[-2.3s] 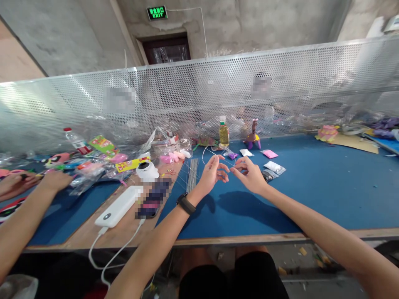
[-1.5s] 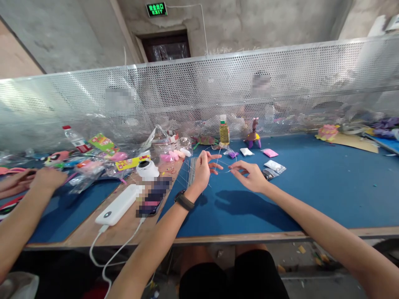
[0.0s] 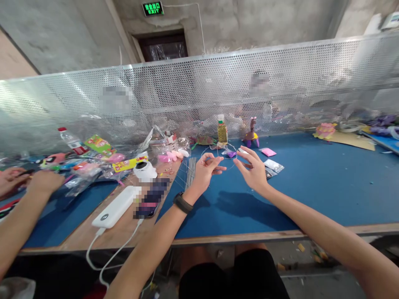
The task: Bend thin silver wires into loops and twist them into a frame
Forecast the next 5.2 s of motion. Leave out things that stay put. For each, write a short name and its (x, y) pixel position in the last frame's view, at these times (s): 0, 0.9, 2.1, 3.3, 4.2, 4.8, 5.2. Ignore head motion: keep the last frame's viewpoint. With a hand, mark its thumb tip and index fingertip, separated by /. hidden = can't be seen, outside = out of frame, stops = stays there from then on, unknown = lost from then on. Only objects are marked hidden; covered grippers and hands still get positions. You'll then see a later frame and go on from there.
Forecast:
looped thin silver wire: (221, 156) (223, 154) (222, 154) (222, 155) (236, 165) (238, 167) (240, 168)
left hand: (222, 158)/(214, 159) (224, 159)/(215, 161) (222, 158)/(215, 158) (222, 158)/(215, 159) (235, 179)/(239, 182) (237, 182)/(240, 184) (240, 183)/(242, 186)

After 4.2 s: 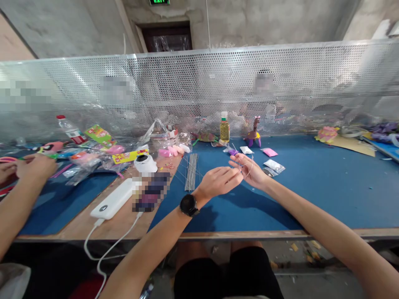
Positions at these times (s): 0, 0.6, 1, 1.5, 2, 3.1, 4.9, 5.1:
looped thin silver wire: (239, 164) (240, 165) (243, 167) (240, 166) (232, 171) hidden (227, 158) (228, 159)
left hand: (237, 178)/(241, 180) (239, 180)/(242, 183) (242, 181)/(243, 185) (238, 174)/(239, 177) (215, 149)/(226, 165) unknown
right hand: (239, 157)/(237, 156) (238, 157)/(236, 157) (238, 157)/(236, 158) (236, 157)/(234, 158) (240, 153)/(240, 158) (205, 192)/(206, 171) unknown

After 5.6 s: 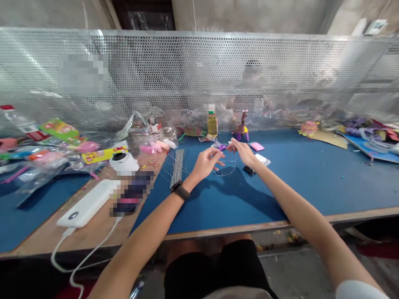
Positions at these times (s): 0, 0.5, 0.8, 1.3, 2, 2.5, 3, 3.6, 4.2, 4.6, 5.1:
left hand: (223, 152)/(221, 154) (222, 155)/(218, 147) (221, 157)/(219, 149) (222, 158)/(220, 150) (216, 158)/(219, 153) (216, 159)/(219, 152) (214, 157)/(218, 149) (219, 159)/(223, 151) stops
right hand: (232, 137)/(228, 150) (224, 148)/(219, 150) (222, 151)/(220, 151) (224, 149)/(224, 153) (225, 152)/(225, 147) (218, 160)/(215, 151) (220, 156)/(219, 149) (193, 197)/(186, 178) (189, 200)/(189, 184) (232, 145)/(232, 139) (223, 148)/(222, 154)

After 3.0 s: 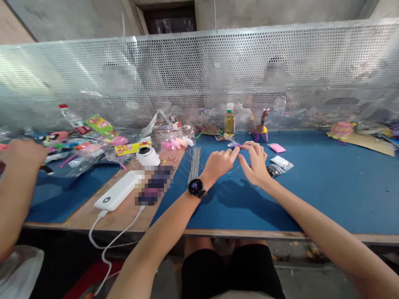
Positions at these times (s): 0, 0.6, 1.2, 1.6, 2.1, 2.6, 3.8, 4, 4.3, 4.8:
looped thin silver wire: (236, 161) (238, 162) (243, 166) (242, 161) (239, 162) (240, 162) stops
left hand: (232, 156)/(236, 149) (238, 158)/(241, 151) (238, 159)/(245, 153) (235, 158)/(240, 151) (236, 158)/(240, 151) (239, 158)/(235, 158) stops
right hand: (240, 156)/(238, 148) (211, 195)/(205, 175) (207, 197)/(207, 181) (253, 145)/(252, 139) (243, 148)/(241, 153) (242, 150)/(241, 156) (241, 152)/(240, 159) stops

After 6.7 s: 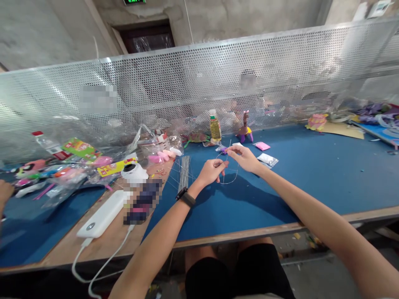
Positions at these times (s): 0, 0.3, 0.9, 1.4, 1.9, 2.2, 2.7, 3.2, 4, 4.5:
looped thin silver wire: (228, 170) (227, 170) (228, 170) (226, 172) (226, 172) (226, 173) (226, 176) (227, 176) (230, 179) (222, 180)
left hand: (230, 162)/(227, 170) (230, 162)/(227, 170) (230, 163)/(227, 170) (230, 158)/(228, 162) (230, 158)/(228, 161) (230, 161)/(228, 160) (231, 162)/(229, 163) stops
right hand: (227, 152)/(226, 153) (228, 151)/(227, 152) (229, 150)/(229, 152) (226, 149)/(227, 153) (228, 149)/(231, 158) (228, 149)/(230, 158) (226, 152)/(229, 161) (227, 153)/(230, 161) (227, 153)/(235, 163) (209, 179)/(207, 171)

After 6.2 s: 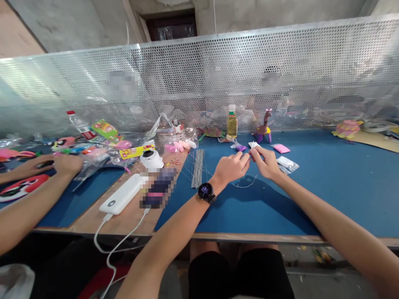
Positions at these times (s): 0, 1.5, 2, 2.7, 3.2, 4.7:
left hand: (248, 160)/(246, 159) (248, 160)/(246, 162) (246, 159)/(245, 159) (248, 161)/(244, 164) (247, 162)/(244, 165) (242, 159)/(237, 161)
right hand: (252, 149)/(250, 157) (246, 151)/(250, 162) (245, 151)/(250, 162) (244, 153)/(253, 164) (244, 155)/(251, 165) (242, 158)/(237, 159)

